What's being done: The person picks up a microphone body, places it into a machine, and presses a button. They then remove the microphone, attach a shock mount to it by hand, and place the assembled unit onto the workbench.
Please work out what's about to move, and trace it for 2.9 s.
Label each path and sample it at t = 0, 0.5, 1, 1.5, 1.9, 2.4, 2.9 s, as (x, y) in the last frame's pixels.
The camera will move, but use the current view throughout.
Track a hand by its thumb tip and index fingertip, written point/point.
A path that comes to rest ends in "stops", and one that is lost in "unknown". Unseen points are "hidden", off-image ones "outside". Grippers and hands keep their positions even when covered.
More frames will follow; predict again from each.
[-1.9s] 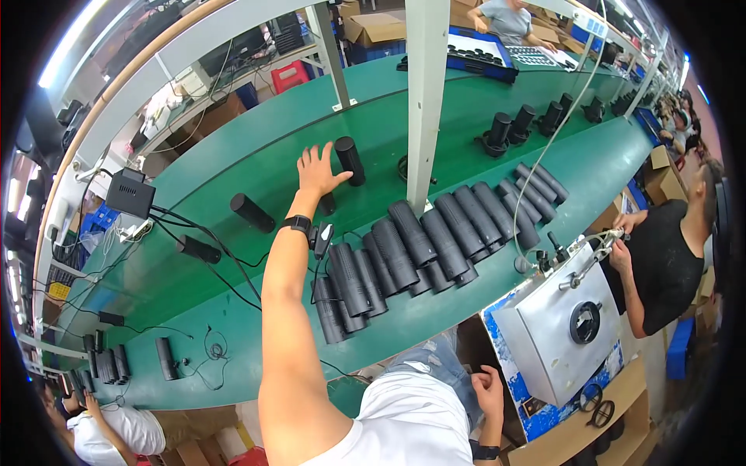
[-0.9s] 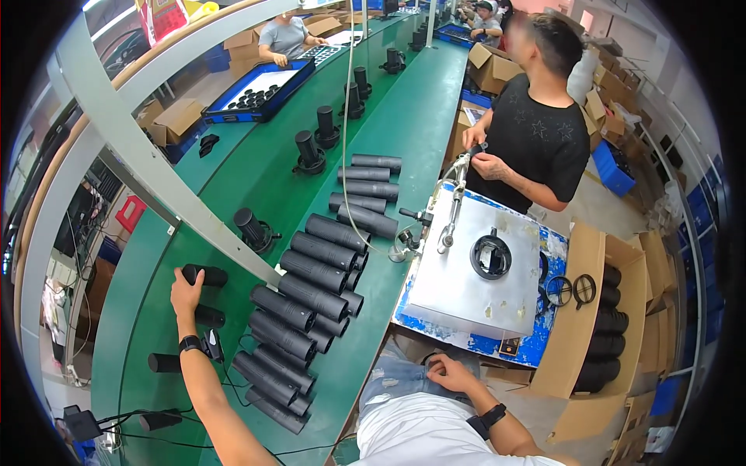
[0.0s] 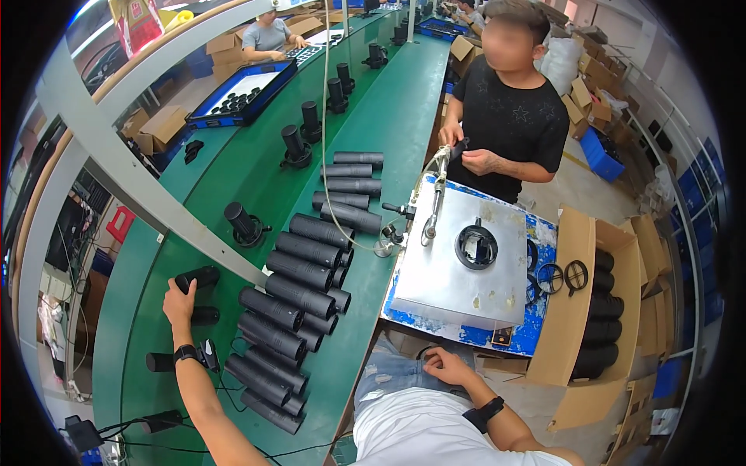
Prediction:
black cylindrical microphone body: (197, 280) (188, 290) (175, 289) (254, 320) (269, 339) (267, 354) (269, 361)
black cylindrical microphone body: (203, 315) (203, 315) (182, 324) (244, 341) (248, 351) (244, 369) (249, 362)
left hand: (194, 282)/(173, 279) (187, 291)/(165, 287) (165, 290)/(145, 282) (227, 314)/(223, 300) (235, 330)/(241, 319) (240, 348)/(238, 332) (208, 313)/(207, 323)

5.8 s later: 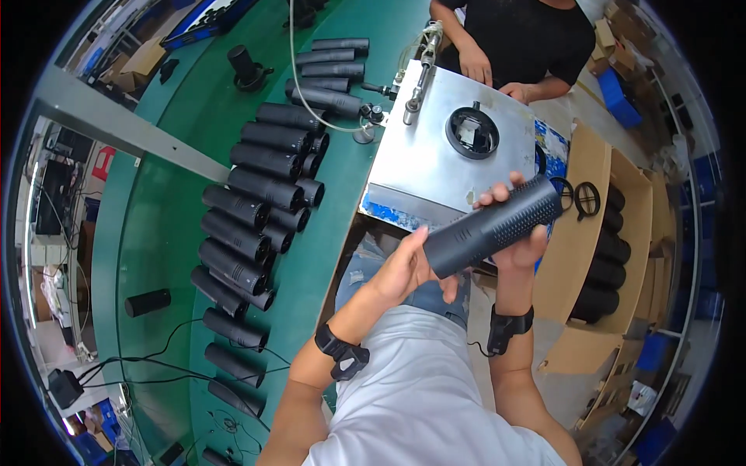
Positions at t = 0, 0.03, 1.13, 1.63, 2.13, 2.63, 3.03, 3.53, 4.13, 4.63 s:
black cylindrical microphone body: (492, 227) (494, 227) (476, 100) (477, 105) (479, 105) outside (488, 189) (487, 185) (470, 201) (460, 184)
black ring shock mount: (472, 132) (472, 132) (472, 132) (472, 132) (472, 132) (517, 70) (407, 209) (404, 212) (395, 223) (402, 226)
left hand: (427, 230)/(465, 239) (423, 223)/(468, 243) (443, 229)/(455, 226) (406, 177)/(415, 170) (384, 90)/(372, 96) (398, 92)/(402, 57) (395, 213)/(407, 139) (385, 205)/(398, 145) (382, 221)/(402, 158) (370, 194)/(408, 179)
right hand: (533, 232)/(503, 173) (545, 239)/(514, 173) (480, 113)/(494, 98) (485, 121)/(494, 103) (485, 121)/(495, 104) (678, 147)/(619, 44) (573, 265)/(512, 110) (559, 249)/(496, 112) (501, 245)/(486, 127) (477, 207)/(473, 115)

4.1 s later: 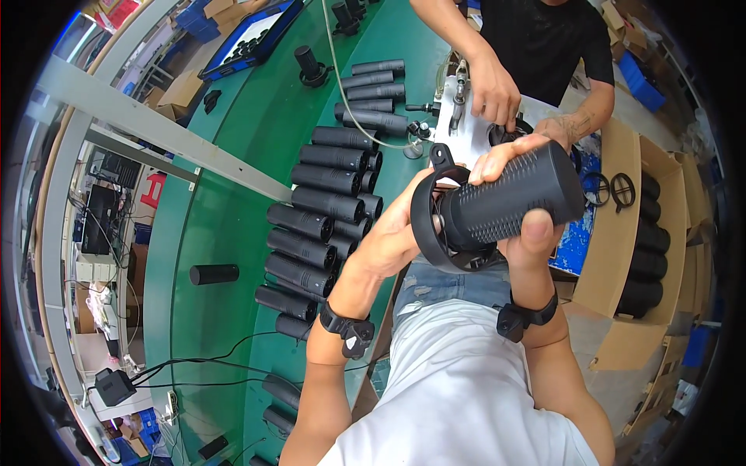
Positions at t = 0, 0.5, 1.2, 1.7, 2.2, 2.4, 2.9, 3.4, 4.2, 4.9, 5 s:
black cylindrical microphone body: (511, 198) (501, 185) (500, 212) (499, 185) (476, 205) (478, 205) (500, 209) (504, 210) (400, 205) (272, 247) (201, 263)
black ring shock mount: (452, 220) (457, 223) (465, 250) (448, 221) (441, 234) (448, 235) (455, 238) (459, 244) (374, 251) (293, 256) (222, 265)
left hand: (441, 221)/(450, 167) (427, 200)/(457, 185) (440, 272)/(460, 221) (456, 267)/(417, 177) (463, 271)/(425, 189) (465, 270)/(416, 188) (453, 250)/(424, 188) (462, 279)/(430, 190) (328, 249)/(363, 224) (277, 262)/(245, 254) (219, 258)/(197, 267)
right hand: (535, 223)/(514, 133) (514, 194)/(503, 125) (515, 209)/(496, 157) (492, 213)/(491, 108) (467, 215)/(476, 149) (469, 213)/(482, 159) (488, 218)/(501, 150) (501, 230)/(505, 150) (378, 249)/(374, 166) (292, 278)/(271, 231) (314, 266)/(294, 229)

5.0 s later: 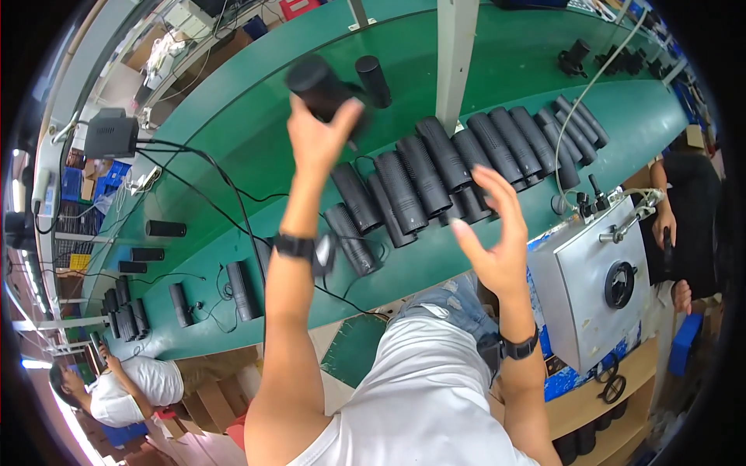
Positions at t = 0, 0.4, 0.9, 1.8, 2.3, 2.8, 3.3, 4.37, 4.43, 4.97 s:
black cylindrical microphone body: (323, 93) (329, 110) (334, 99) stops
black cylindrical microphone body: (373, 82) (373, 82) (387, 82) (596, 306) (596, 334) (637, 300) (632, 293) (668, 320) (690, 336) (627, 265)
black ring shock mount: (620, 284) (620, 284) (620, 284) (620, 284) (620, 284) (620, 284) (620, 284) (662, 289) (681, 294) (582, 289)
left hand: (360, 110)/(325, 94) (343, 101)/(308, 94) (385, 72)/(377, 50) (559, 327)/(577, 290) (581, 279)/(574, 335) (563, 295)/(562, 310) (586, 270)/(585, 282) (609, 182)/(608, 167) (622, 171)/(624, 157) (549, 309)/(591, 240)
right hand: (464, 223)/(482, 177) (516, 287)/(529, 268) (521, 305)/(538, 287) (630, 324)/(624, 286) (631, 376)/(646, 335) (657, 288)/(665, 292) (638, 278)/(647, 275) (681, 306)/(688, 293) unknown

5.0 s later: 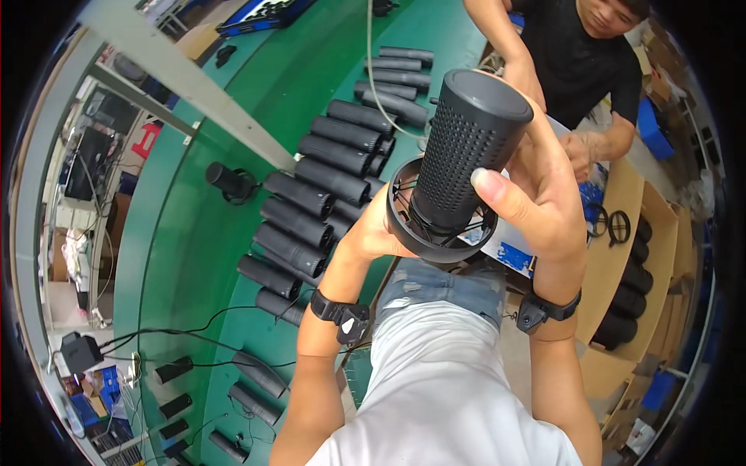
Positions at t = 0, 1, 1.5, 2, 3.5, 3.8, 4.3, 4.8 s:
black cylindrical microphone body: (268, 276) (268, 276) (268, 276) (268, 276) (275, 293) (232, 288) (236, 236) (236, 236)
black cylindrical microphone body: (464, 151) (374, 212) (207, 245) (210, 223) stops
black cylindrical microphone body: (282, 308) (282, 308) (282, 308) (288, 314) (416, 242) (417, 259) (490, 235) (546, 242)
black ring shock mount: (441, 212) (384, 245) (225, 249) (225, 229) stops
left hand: (429, 253)/(433, 158) (375, 294)/(324, 229) (221, 253)/(201, 263) (271, 302)/(263, 306) (270, 321)/(269, 318) (210, 336)/(204, 325) (311, 331)/(303, 330) (496, 242)/(519, 269)
right hand: (482, 190)/(484, 84) (373, 264)/(366, 189) (434, 249)/(428, 225) (443, 266)/(437, 250) (420, 213)/(390, 212) (424, 227)/(399, 230) (520, 222)/(489, 200) (593, 249)/(568, 190)

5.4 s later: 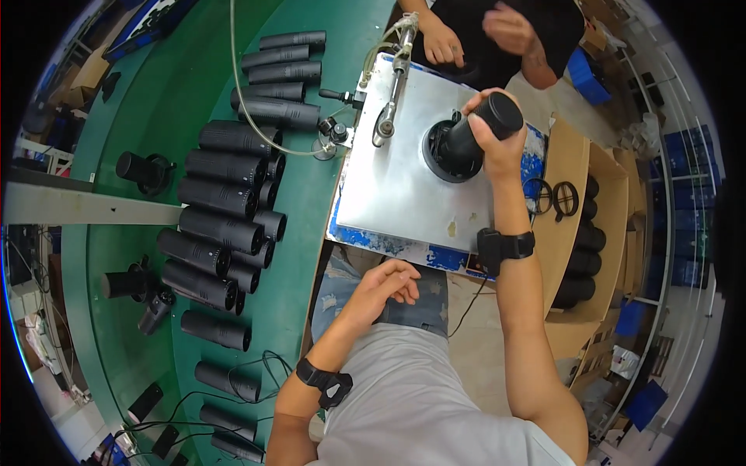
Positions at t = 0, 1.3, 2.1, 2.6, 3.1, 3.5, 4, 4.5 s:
black cylindrical microphone body: (156, 311) (156, 311) (156, 311) (156, 311) (156, 311) (156, 311) (151, 280) (122, 285)
black cylindrical microphone body: (481, 130) (484, 132) (429, 272) (348, 314) (179, 323) (135, 331) (131, 355) (131, 355)
black ring shock mount: (452, 150) (457, 139) (386, 346) (325, 357) (208, 328) (151, 332) stops
left hand: (405, 274)/(417, 278) (330, 103)/(320, 90) (348, 348)/(394, 238) (258, 290)/(339, 273) (221, 327)/(167, 304) (137, 313)/(128, 332) (160, 265)/(136, 277) (138, 280)/(123, 295)
right hand: (471, 124)/(483, 99) (477, 110)/(500, 96) outside/(433, 168) (374, 446)/(292, 226) (263, 364)/(210, 294) (340, 267)/(326, 237) (378, 265)/(370, 242) (385, 276)/(378, 253)

